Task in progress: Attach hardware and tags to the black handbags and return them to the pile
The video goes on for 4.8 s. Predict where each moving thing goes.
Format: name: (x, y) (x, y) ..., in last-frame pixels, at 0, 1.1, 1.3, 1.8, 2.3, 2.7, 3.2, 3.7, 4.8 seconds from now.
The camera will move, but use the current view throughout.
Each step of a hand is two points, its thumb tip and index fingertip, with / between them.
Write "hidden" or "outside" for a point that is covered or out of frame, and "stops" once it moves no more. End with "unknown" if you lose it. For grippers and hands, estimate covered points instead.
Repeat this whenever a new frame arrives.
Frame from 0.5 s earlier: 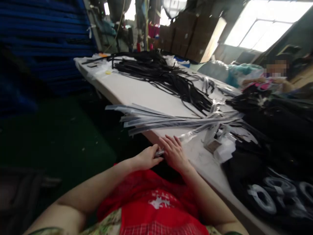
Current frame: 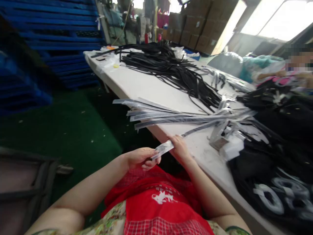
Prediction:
black strap in clear plastic sleeve: (188, 133) (186, 149) (186, 154) (184, 158) (176, 141) (179, 145) (177, 154) (176, 149) (188, 169)

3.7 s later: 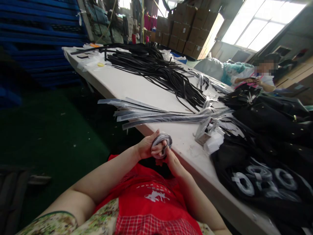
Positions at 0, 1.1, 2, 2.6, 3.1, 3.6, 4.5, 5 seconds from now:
black strap in clear plastic sleeve: (162, 145) (173, 163) hidden hidden (154, 170) (157, 176) (164, 183) (167, 183)
white paper strip: hidden hidden hidden hidden (161, 155) (161, 173) (168, 175) (170, 176)
left hand: (159, 130)/(165, 145) (180, 176)/(179, 154) unknown

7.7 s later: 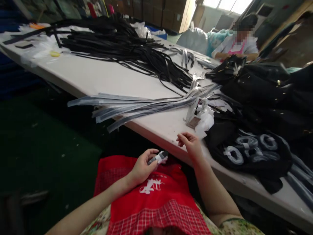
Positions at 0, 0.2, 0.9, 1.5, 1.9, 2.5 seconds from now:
black strap in clear plastic sleeve: (158, 158) (155, 156) (151, 156) (201, 140) (219, 141) (240, 143)
white paper strip: (158, 159) (154, 157) (150, 157) (208, 138) hidden hidden
left hand: (161, 162)/(159, 154) (156, 159)/(154, 150) (147, 155)/(150, 154) (161, 162)/(164, 153) (145, 140)/(146, 139) (133, 128)/(130, 124)
right hand: (179, 136)/(179, 138) (157, 159)/(158, 164) (149, 166)/(149, 168) (200, 144)/(203, 145) (218, 137)/(222, 133) (170, 144)/(168, 145)

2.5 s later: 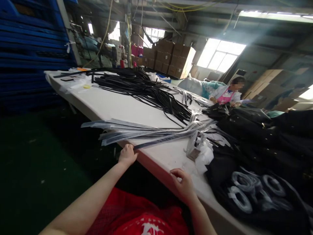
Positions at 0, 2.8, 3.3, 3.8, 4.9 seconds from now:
black strap in clear plastic sleeve: (164, 138) hidden hidden (170, 168) (148, 158)
right hand: (172, 176)/(170, 177) (163, 181)/(161, 181) unknown

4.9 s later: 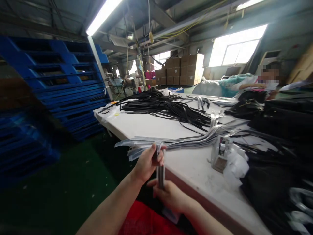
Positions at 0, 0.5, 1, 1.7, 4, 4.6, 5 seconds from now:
black strap in clear plastic sleeve: (160, 166) (169, 174) (169, 176) (174, 194) hidden (185, 227) (184, 234)
beige paper strip: hidden hidden hidden hidden (238, 140) (194, 181) (195, 177)
right hand: (154, 191)/(153, 190) (174, 183)/(172, 165) (175, 186)/(175, 190) (177, 195)/(177, 197) (242, 149)/(241, 151) (203, 186)/(201, 185) (202, 180)/(203, 185)

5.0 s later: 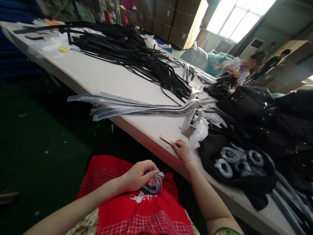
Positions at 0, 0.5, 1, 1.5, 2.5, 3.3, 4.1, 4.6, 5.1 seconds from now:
black strap in clear plastic sleeve: (153, 183) (151, 184) (153, 180) (152, 180) (155, 183) (154, 182) (159, 171) (159, 169) (154, 155)
white paper strip: hidden (177, 129) (161, 180) (156, 176) (159, 171) (156, 176) (158, 171) (158, 169) (153, 156)
left hand: (158, 171)/(158, 175) (157, 170)/(158, 175) (156, 165)/(159, 170) (155, 166)/(158, 170) (160, 175)/(159, 180) (158, 181)/(157, 174) (161, 174)/(159, 170) (162, 170)/(161, 166) (154, 159)/(154, 153)
right hand: (172, 143)/(172, 146) (180, 136)/(179, 136) (165, 186)/(171, 192) (159, 183)/(163, 187) (159, 164)/(158, 167) (159, 175)/(156, 174) (198, 123)/(196, 128) (191, 130)/(190, 135) (155, 160)/(157, 166)

